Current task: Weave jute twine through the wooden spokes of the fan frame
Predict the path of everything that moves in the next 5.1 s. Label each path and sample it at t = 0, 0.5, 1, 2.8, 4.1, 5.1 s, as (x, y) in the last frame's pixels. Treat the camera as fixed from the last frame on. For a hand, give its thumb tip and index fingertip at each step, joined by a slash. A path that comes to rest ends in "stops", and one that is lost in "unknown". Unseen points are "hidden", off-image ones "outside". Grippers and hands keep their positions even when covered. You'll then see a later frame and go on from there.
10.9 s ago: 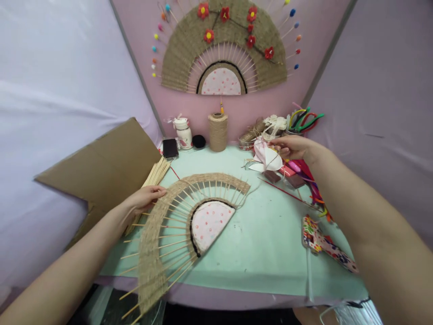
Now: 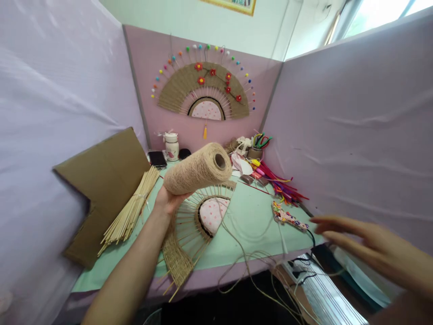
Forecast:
large spool of jute twine: (198, 169) (228, 187) (222, 178) (206, 204) (191, 197) (206, 191)
loose strand of jute twine: (257, 260) (257, 260) (257, 260) (257, 260) (257, 260) (238, 257)
left hand: (175, 173)/(183, 166) (197, 187)/(205, 182) (191, 184)/(200, 180) (183, 182)/(188, 178) (172, 177)/(183, 171) (177, 177)/(182, 174)
right hand: (311, 226)/(303, 214) (246, 196)/(251, 185) (245, 184)/(250, 166) (309, 234)/(303, 207) (338, 211)/(334, 214) (243, 194)/(246, 211)

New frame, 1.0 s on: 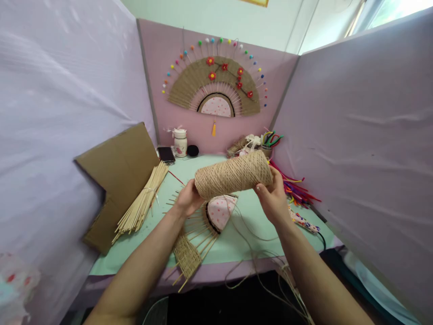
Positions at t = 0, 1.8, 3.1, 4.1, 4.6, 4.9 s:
large spool of jute twine: (233, 175) (215, 201) (200, 193) (216, 187) (215, 190) (214, 193)
loose strand of jute twine: (257, 260) (257, 260) (257, 260) (254, 254) (272, 261) (275, 263)
left hand: (201, 180)/(210, 176) (193, 178)/(198, 174) (183, 173)/(193, 167) (187, 172)/(192, 170) unknown
right hand: (257, 182)/(262, 164) (325, 236)/(318, 207) (357, 214)/(352, 217) (256, 192)/(258, 208) unknown

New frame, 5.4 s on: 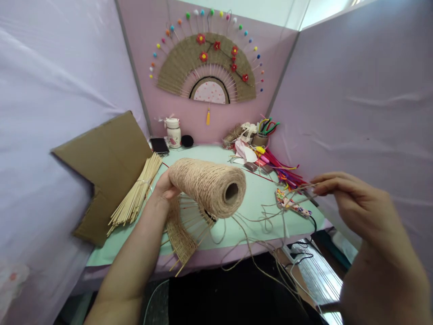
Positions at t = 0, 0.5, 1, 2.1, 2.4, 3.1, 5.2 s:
large spool of jute twine: (207, 185) (204, 178) (208, 172) (203, 180) (202, 181) (204, 174) (218, 130)
loose strand of jute twine: (271, 221) (301, 252) (265, 256) (267, 252) (267, 251) (244, 240) (263, 202)
right hand: (332, 192)/(315, 196) (387, 190)/(371, 189) (255, 195)/(252, 179) unknown

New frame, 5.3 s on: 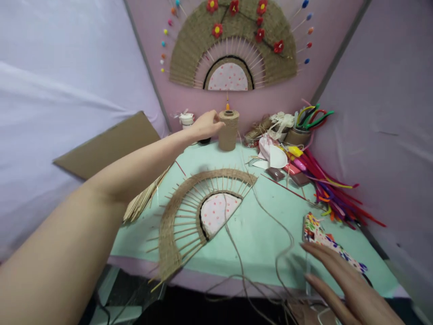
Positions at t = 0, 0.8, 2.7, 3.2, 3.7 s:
half-woven fan frame with wooden spokes: (200, 209) (202, 205) hidden (229, 205) (225, 216)
large spool of jute twine: (228, 130) (189, 143) stops
loose strand of jute twine: (277, 244) (277, 244) (246, 208) hidden hidden
left hand: (223, 124)/(220, 122) (172, 208)/(174, 197) unknown

